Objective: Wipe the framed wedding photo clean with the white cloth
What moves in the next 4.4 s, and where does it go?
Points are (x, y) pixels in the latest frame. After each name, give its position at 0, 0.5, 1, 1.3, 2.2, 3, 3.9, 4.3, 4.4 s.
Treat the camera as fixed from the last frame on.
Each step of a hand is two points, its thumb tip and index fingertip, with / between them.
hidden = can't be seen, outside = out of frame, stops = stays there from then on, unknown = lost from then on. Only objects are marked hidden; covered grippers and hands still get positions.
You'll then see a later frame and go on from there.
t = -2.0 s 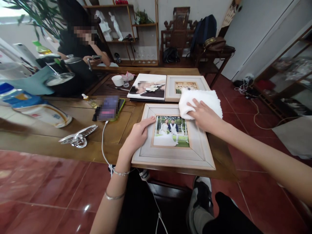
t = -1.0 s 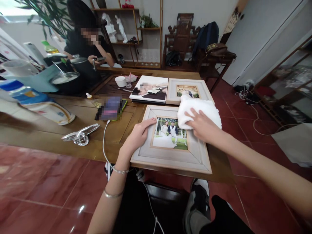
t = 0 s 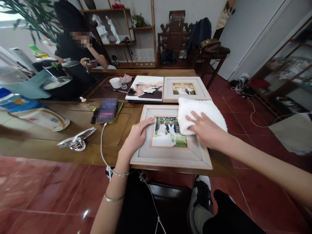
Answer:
white fluffy cloth: (201, 116) (197, 128) (200, 136) (196, 146) (193, 126) (181, 144) (166, 104) (177, 105) (189, 105)
left hand: (145, 128)/(155, 122) (145, 128)/(156, 122) (145, 128)/(154, 120) (147, 128)/(154, 120) (150, 124)/(152, 116) (151, 126)/(153, 117) (151, 127)/(157, 120) stops
right hand: (199, 132)/(187, 129) (192, 140)/(179, 134) (196, 159)/(183, 151) (185, 174)/(175, 163) (189, 144)/(176, 138) (173, 174)/(165, 167) (167, 113)/(155, 114) (177, 115)/(166, 117) (188, 116)/(177, 118)

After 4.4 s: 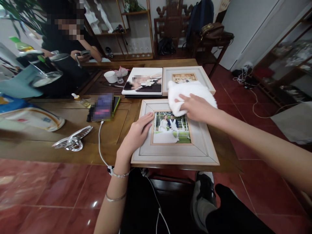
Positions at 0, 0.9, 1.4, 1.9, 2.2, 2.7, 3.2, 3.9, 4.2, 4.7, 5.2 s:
white fluffy cloth: (191, 98) (221, 144) (202, 101) (203, 151) (193, 110) (205, 147) (190, 109) (184, 153) (184, 107) (191, 152) (177, 110)
left hand: (152, 124)/(157, 116) (148, 124)/(156, 116) (144, 124)/(154, 116) (145, 125)/(155, 116) (145, 126)/(156, 116) (144, 125)/(155, 116) (145, 125)/(155, 116) (145, 124)/(155, 116) (145, 125)/(156, 116) (145, 125)/(155, 116) (148, 124)/(157, 116)
right hand: (190, 110)/(179, 112) (217, 168)/(203, 168) (197, 113)/(187, 110) (200, 177)/(186, 174) (192, 125)/(178, 118) (207, 182)/(182, 165) (185, 122)/(173, 116) (175, 178)/(159, 168) (177, 117)/(165, 111) (185, 172)/(167, 169) (169, 122)/(157, 117)

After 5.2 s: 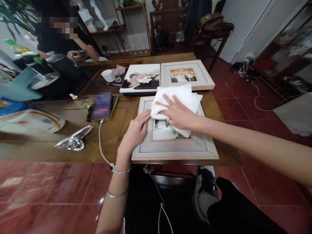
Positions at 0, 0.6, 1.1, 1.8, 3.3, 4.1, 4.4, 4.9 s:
white fluffy cloth: (175, 106) (181, 142) (165, 111) (221, 131) hidden (173, 138) (199, 139) (160, 145)
left hand: (147, 121)/(156, 113) (148, 119)/(154, 111) (141, 122)/(146, 102) (153, 122)/(156, 111) (151, 120)/(154, 112) (148, 121)/(157, 114) (150, 119)/(155, 113) (150, 120)/(156, 111)
right hand: (168, 118)/(156, 114) (174, 156)/(160, 159) (153, 129)/(148, 126) (211, 157)/(201, 158) unknown

